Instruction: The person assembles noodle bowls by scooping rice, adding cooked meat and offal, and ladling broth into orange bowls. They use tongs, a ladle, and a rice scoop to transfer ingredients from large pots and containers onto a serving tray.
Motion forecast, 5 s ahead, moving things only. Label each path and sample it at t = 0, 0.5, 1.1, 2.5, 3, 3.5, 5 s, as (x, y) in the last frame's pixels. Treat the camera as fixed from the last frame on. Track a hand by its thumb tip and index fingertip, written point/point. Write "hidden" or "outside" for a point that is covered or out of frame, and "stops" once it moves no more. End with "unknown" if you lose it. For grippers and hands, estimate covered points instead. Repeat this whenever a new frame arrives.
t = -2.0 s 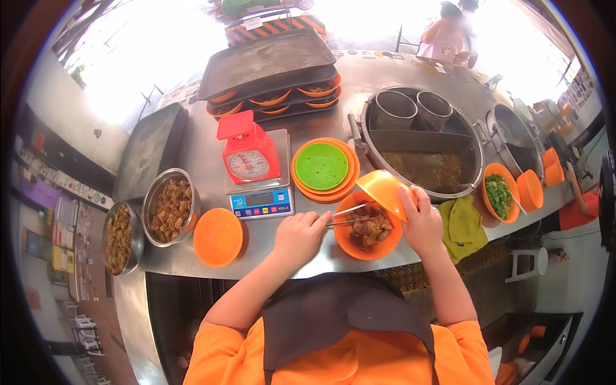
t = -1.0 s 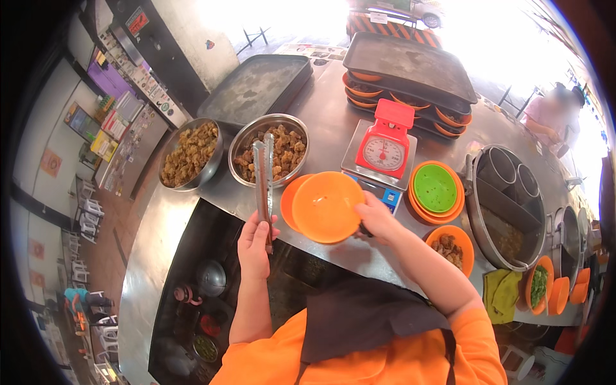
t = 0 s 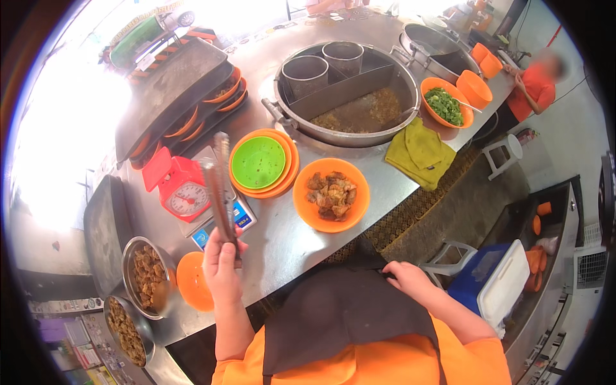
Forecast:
metal tongs: (219, 197) (242, 220) (246, 241) (449, 52) (424, 43) (421, 44) (411, 42)
orange bowl of meat: (331, 194) (331, 194) (352, 197) (516, 84) (500, 75) (493, 68) (495, 75)
marrow bone piece: hidden hidden hidden (457, 37) hidden hidden (432, 37)
left hand: (227, 244)/(222, 224) (264, 255)/(250, 241) (274, 268)/(259, 258) (448, 66)/(443, 52) (421, 44)/(418, 45) (418, 46)/(417, 46) (407, 38)/(404, 40)
right hand: (389, 278)/(387, 275) (387, 203)/(377, 186) (373, 202)/(351, 190) (526, 99)/(516, 94) (510, 83)/(499, 80) (502, 74)/(489, 75) (507, 81)/(494, 82)

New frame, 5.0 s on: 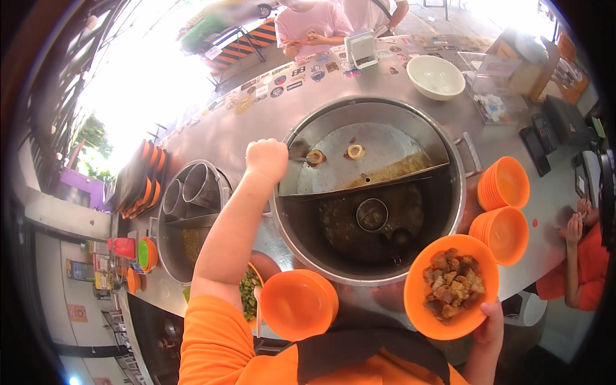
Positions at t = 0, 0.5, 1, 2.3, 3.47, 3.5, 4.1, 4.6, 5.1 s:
metal tongs: (296, 157) (295, 157) (337, 206) (325, 149) hidden hidden (342, 208) (217, 185) (206, 200)
orange bowl of meat: (451, 287) (471, 314) (453, 311) (456, 313) (452, 314) (452, 315) (450, 309) (457, 300) (428, 325)
marrow bone piece: (315, 157) (317, 160) (374, 215) hidden hidden hidden hidden hidden hidden
marrow bone piece: (355, 151) (355, 151) (355, 151) (355, 152) hidden hidden (372, 211) (372, 211) hidden
left hand: (276, 157)/(276, 158) (277, 157)/(278, 159) (321, 214)/(322, 209) (312, 152)/(311, 152) (361, 224)/(360, 220) (360, 223)/(359, 219) (324, 224)/(325, 222) (180, 246)/(177, 233) (169, 236)/(171, 234)
right hand: (486, 306)/(475, 277) (497, 327)/(494, 301) (481, 322)/(475, 296) (480, 329)/(478, 302) (477, 332)/(473, 306) (477, 332)/(473, 306) (476, 327)/(472, 300) (481, 326)/(477, 295) (440, 371)/(440, 339)

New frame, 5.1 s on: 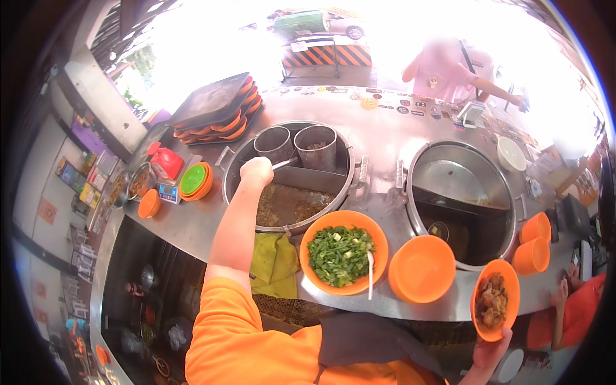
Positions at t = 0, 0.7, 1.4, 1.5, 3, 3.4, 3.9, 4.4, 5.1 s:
metal tongs: (280, 165) (299, 149) (299, 149) (299, 149) hidden hidden hidden hidden hidden
orange bowl of meat: (495, 299) (472, 311) (470, 298) (471, 298) (463, 304) stops
dark serving tray: hidden hidden (129, 153) (129, 153) (138, 145) (145, 145) (147, 143) (144, 139) (142, 114)
left hand: (265, 171)/(264, 171) (284, 166)/(275, 137) (282, 194)/(281, 182) (275, 196)/(274, 187) (145, 157)/(147, 157) (154, 160)/(155, 160) (152, 157)/(153, 157) (150, 147)/(150, 147) (128, 132)/(126, 126)
right hand: (506, 329)/(502, 309) (470, 340)/(473, 327) (472, 318)/(470, 313) (476, 319)/(473, 313) (270, 263)/(282, 261) (268, 311)/(280, 309) (263, 329)/(271, 329) (256, 333)/(265, 333) (261, 328)/(273, 331)

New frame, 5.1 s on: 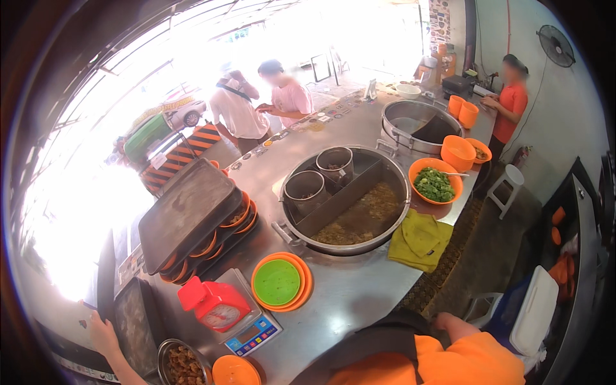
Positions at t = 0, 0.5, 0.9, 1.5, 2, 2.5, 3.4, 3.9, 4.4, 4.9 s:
dark serving tray: (106, 279) (224, 152) (327, 120) (340, 121) (356, 113) hidden hidden hidden hidden hidden
white cooler lid: (535, 310) (535, 310) (535, 310) (535, 310) (535, 310) (535, 310) (530, 313) (525, 317) (530, 314) (525, 317)
orange rice bowl: hidden hidden hidden hidden hidden hidden (576, 261) (559, 272) (557, 272) (565, 253)
left hand: (102, 321)/(94, 314) (149, 205)/(147, 194) (301, 129)/(301, 128) (325, 140)/(324, 140) (353, 114)/(348, 114) (476, 120)/(470, 113) (536, 261)/(534, 261) (549, 279)/(553, 278) (546, 279)/(545, 280) (551, 261)/(551, 262)
right hand: (430, 327)/(433, 320) (431, 318)/(429, 316) (459, 295)/(460, 293) (464, 299)/(466, 299) (467, 323)/(467, 323) (482, 355)/(480, 356) (499, 353)/(496, 346) (495, 350)/(489, 351) (502, 343)/(488, 356) (495, 350)/(483, 360)

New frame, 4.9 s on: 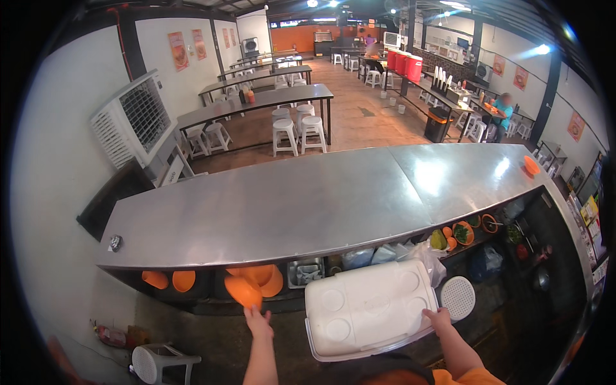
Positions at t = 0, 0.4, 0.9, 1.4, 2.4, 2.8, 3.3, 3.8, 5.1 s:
white cooler lid: (371, 308) (373, 306) (483, 252) (513, 225) (465, 262) (441, 251) (411, 261) (407, 268) (414, 287)
orange rice bowl: (243, 291) (287, 315) (301, 324) (423, 278) (423, 283) (420, 276) (420, 285) (424, 295) (429, 301)
yellow rice scoop: hidden hidden (381, 310) (381, 310) (381, 310) (381, 310) (378, 320) (366, 345) hidden
left hand: (255, 304)/(251, 300) (293, 330)/(291, 325) (291, 346)/(285, 341) (385, 305)/(384, 299) (370, 368)/(370, 355) (379, 334)/(380, 330) (383, 311)/(383, 311) (351, 358)/(346, 355) (389, 347)/(389, 349)
right hand: (425, 311)/(436, 311) (428, 304)/(432, 311) (452, 266)/(453, 264) (433, 255)/(434, 247) (420, 270)/(410, 264) (424, 276)/(416, 263) (424, 294)/(422, 279) (428, 302)/(425, 290) (433, 309)/(432, 296)

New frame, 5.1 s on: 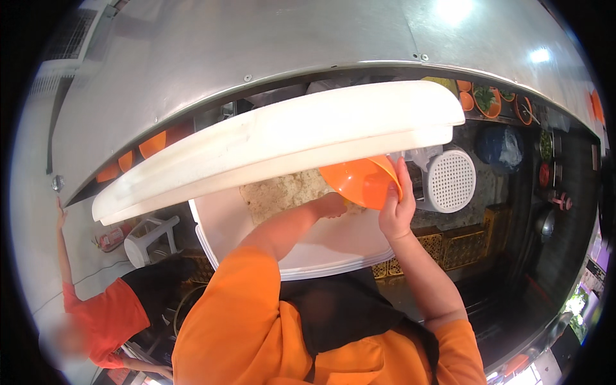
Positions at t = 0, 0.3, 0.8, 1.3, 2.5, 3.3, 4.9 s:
white cooler lid: (279, 146) (284, 180) (233, 218) (226, 184) (219, 306) hidden (204, 56)
orange rice bowl: (362, 181) (371, 200) (362, 205) (295, 217) (272, 328) outside hidden
yellow rice scoop: hidden (345, 206) (318, 238) (245, 256) (243, 314) hidden hidden
left hand: (339, 209)/(340, 210) (338, 216)/(341, 217) (305, 247)/(312, 244) (267, 260)/(250, 230) (284, 382)/(277, 373) outside unknown
right hand: (392, 185)/(398, 158) (389, 190)/(387, 168) (358, 181)/(356, 167) (276, 175)/(284, 179) (239, 329)/(249, 322) outside outside

